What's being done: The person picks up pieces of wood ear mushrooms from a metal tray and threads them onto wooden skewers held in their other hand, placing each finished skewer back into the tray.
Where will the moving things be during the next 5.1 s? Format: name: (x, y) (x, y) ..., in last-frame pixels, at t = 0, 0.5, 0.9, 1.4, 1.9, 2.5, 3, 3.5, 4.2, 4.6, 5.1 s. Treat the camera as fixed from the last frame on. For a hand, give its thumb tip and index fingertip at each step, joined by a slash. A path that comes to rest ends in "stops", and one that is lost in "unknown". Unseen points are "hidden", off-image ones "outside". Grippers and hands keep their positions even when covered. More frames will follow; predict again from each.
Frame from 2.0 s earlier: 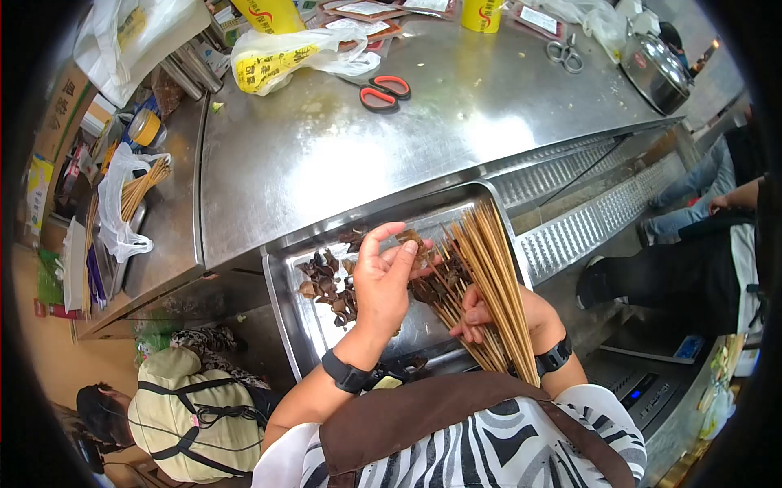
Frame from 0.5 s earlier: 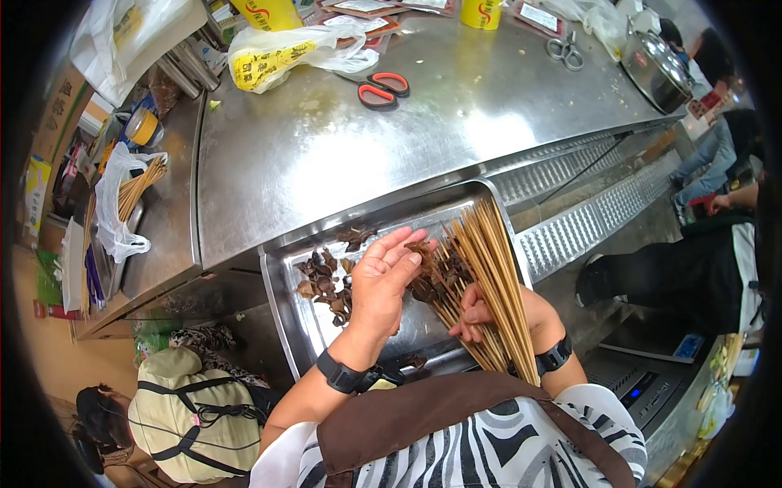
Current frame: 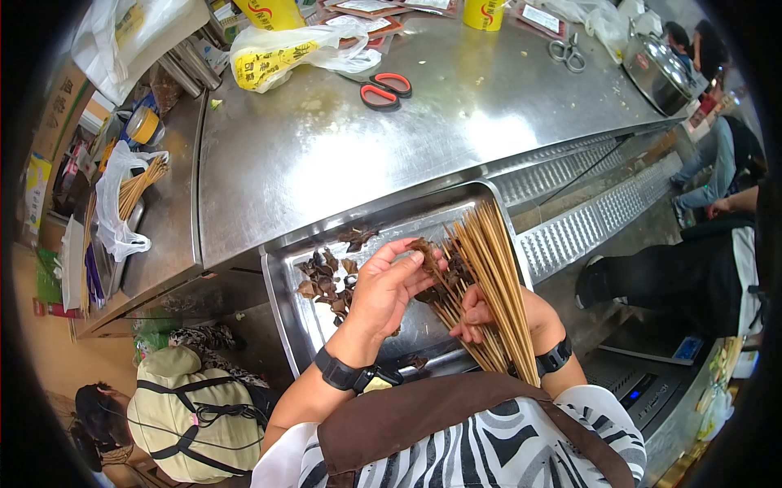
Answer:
bundle of wooden skewers: (502, 293) (502, 291) (503, 290) (504, 291) (504, 291) (518, 291) (511, 292) stops
wood ear mushroom piece: (423, 250) (424, 251) (424, 252) (430, 257) (441, 274) (444, 274) hidden hidden hidden hidden hidden
wooden skewer: (451, 292) (451, 292) (451, 292) (455, 295) (462, 306) (468, 312) hidden hidden hidden hidden hidden
wood ear mushroom piece: hidden hidden hidden hidden hidden hidden hidden hidden (348, 298) (358, 299) (377, 246)
wooden skewer: hidden hidden hidden hidden hidden hidden (494, 292) (461, 303) (458, 296) stops
left hand: (419, 257)/(425, 243) (415, 253)/(414, 244) (418, 256)/(417, 251) (426, 264)/(423, 258) (438, 278)/(432, 274) (438, 276)/(432, 273) (467, 252)/(467, 247) (398, 267)/(399, 266) (347, 304)/(348, 295) (361, 304)/(359, 298) (373, 242)/(373, 244)

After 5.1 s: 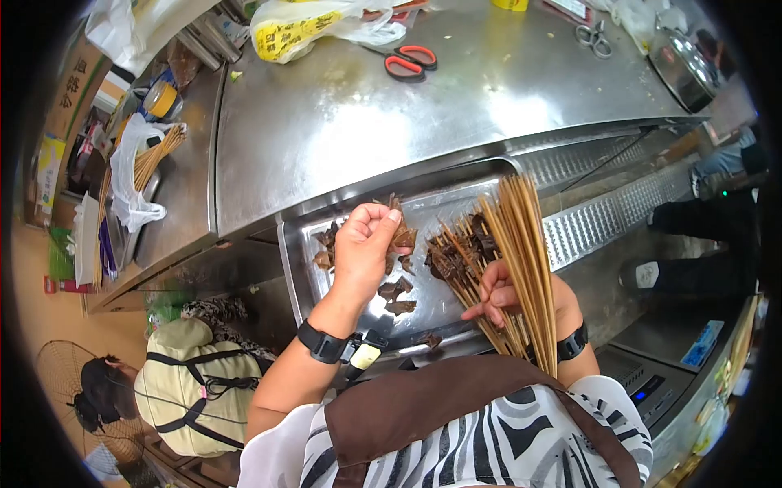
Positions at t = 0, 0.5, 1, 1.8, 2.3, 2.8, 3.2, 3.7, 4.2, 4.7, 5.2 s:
wood ear mushroom piece: (398, 217) (435, 204) (421, 205) (439, 221) (429, 216) (428, 217) (434, 221) (439, 226) (434, 219) (437, 224) (457, 250)
left hand: (395, 212)/(394, 215) (424, 207)/(431, 206) (422, 207)/(417, 207) (436, 231)/(438, 226) (428, 218)/(425, 211) (425, 211)/(419, 206) (426, 213)/(435, 210) (437, 229)/(440, 223) (427, 221)/(426, 210) (433, 225)/(430, 217) (451, 245)/(447, 239)

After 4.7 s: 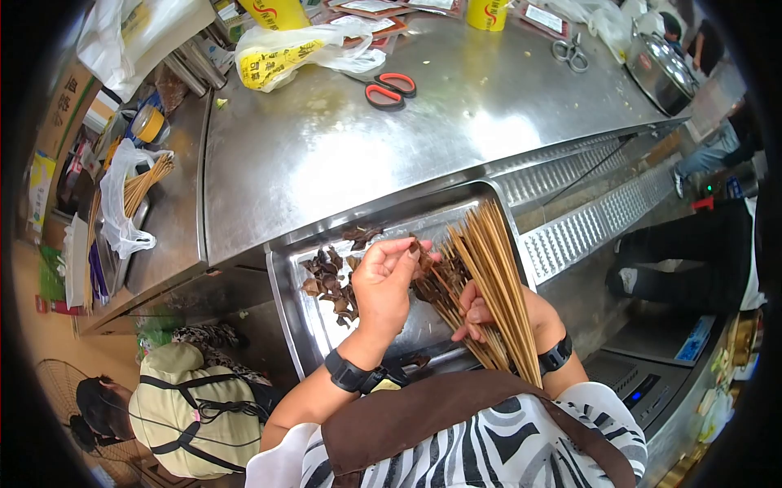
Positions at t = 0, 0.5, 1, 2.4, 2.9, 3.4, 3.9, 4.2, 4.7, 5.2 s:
wood ear mushroom piece: (417, 250) (438, 273) (448, 277) hidden hidden hidden hidden hidden hidden hidden
wooden skewer: (453, 295) (463, 306) (472, 313) hidden hidden hidden hidden hidden hidden hidden
wood ear mushroom piece: hidden hidden hidden hidden (338, 302) (350, 291) (369, 249) (403, 237) (406, 231) (406, 231)
left hand: (413, 251)/(411, 243) (432, 269)/(427, 263) (434, 266)/(435, 264) (393, 269)/(393, 266) (333, 320)/(339, 307) (345, 299)/(346, 292) (368, 253)/(365, 254) (402, 240)/(398, 235) stops

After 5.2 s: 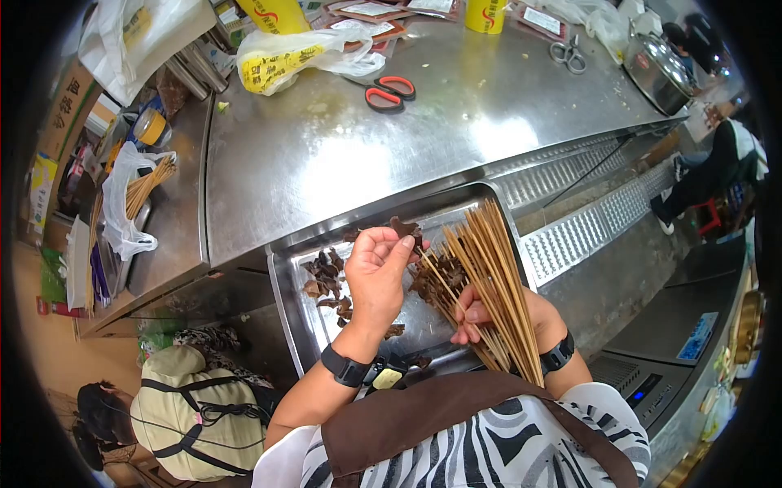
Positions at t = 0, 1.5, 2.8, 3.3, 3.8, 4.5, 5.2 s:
wood ear mushroom piece: (407, 232) (420, 246) (429, 252) (420, 248) (421, 250) (430, 256) (438, 270)
wooden skewer: (448, 289) (452, 295) (454, 295) (453, 296) (456, 297) (458, 299) (464, 307)
left hand: (406, 239)/(399, 235) (413, 246)/(407, 233) (419, 256)/(420, 247) (408, 248)/(412, 238) (413, 251)/(413, 241) (414, 254)/(414, 242) (438, 275)/(423, 249)
right hand: (468, 312)/(459, 317) (465, 313)/(459, 317) (466, 311)/(459, 313) (465, 312)/(460, 315) (467, 311)/(460, 313) (467, 311)/(462, 313) (469, 311)/(470, 304)

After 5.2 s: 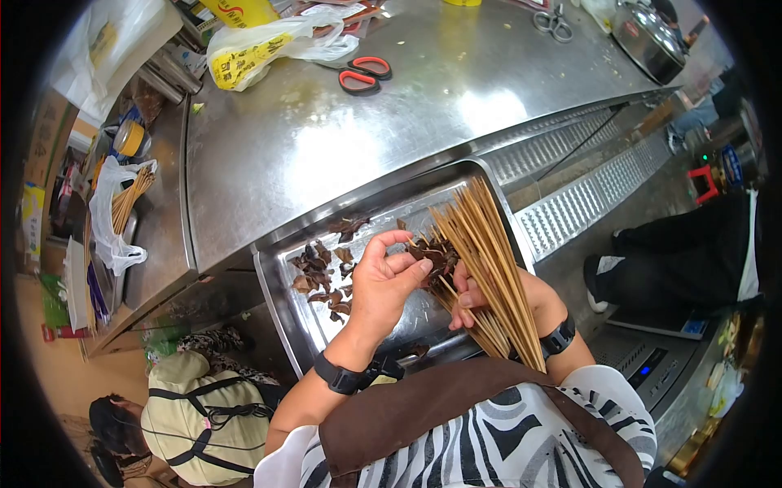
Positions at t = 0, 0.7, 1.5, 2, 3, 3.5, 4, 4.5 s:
wood ear mushroom piece: hidden hidden hidden hidden (352, 237) (383, 226) (374, 225) (390, 247)
wooden skewer: hidden hidden hidden (468, 284) (443, 290) (439, 290) (434, 284) (439, 291)
left hand: (426, 262)/(409, 235) (430, 268)/(423, 251) (431, 254)/(417, 225) (435, 245)/(436, 242) (352, 245)/(347, 239) (385, 232)/(377, 218) (379, 232)/(376, 216) (387, 251)/(388, 238)
right hand: (461, 298)/(463, 291) (456, 305)/(448, 294) (458, 308)/(442, 310) (464, 298)/(448, 308) stops

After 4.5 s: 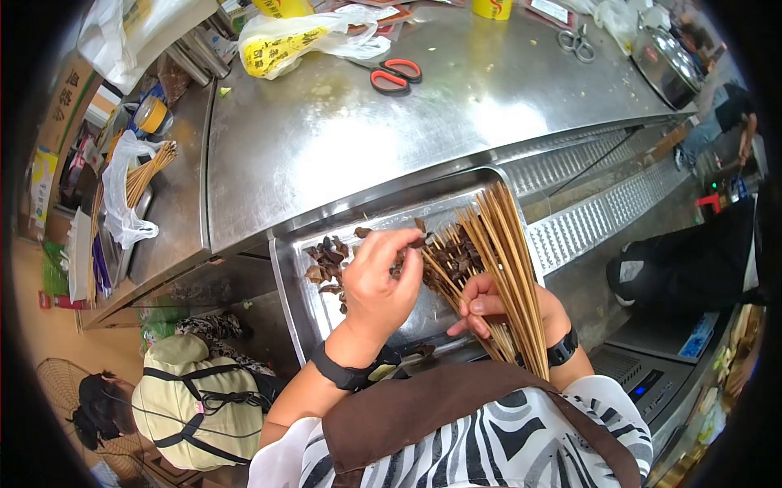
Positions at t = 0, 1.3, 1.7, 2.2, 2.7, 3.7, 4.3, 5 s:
wood ear mushroom piece: (413, 242) (417, 238) (428, 248) (418, 235) (423, 238) (422, 239) (445, 268) (449, 264)
wooden skewer: (456, 288) (452, 285) (457, 287) (456, 286) (455, 285) (455, 284) (469, 301) (475, 305)
left hand: (409, 245)/(413, 232) (409, 235)/(412, 232) (419, 249)/(421, 242) (408, 241)/(410, 225) (418, 244)/(416, 235) (418, 246)/(415, 239) (439, 269)/(436, 258) (446, 267)/(440, 261)

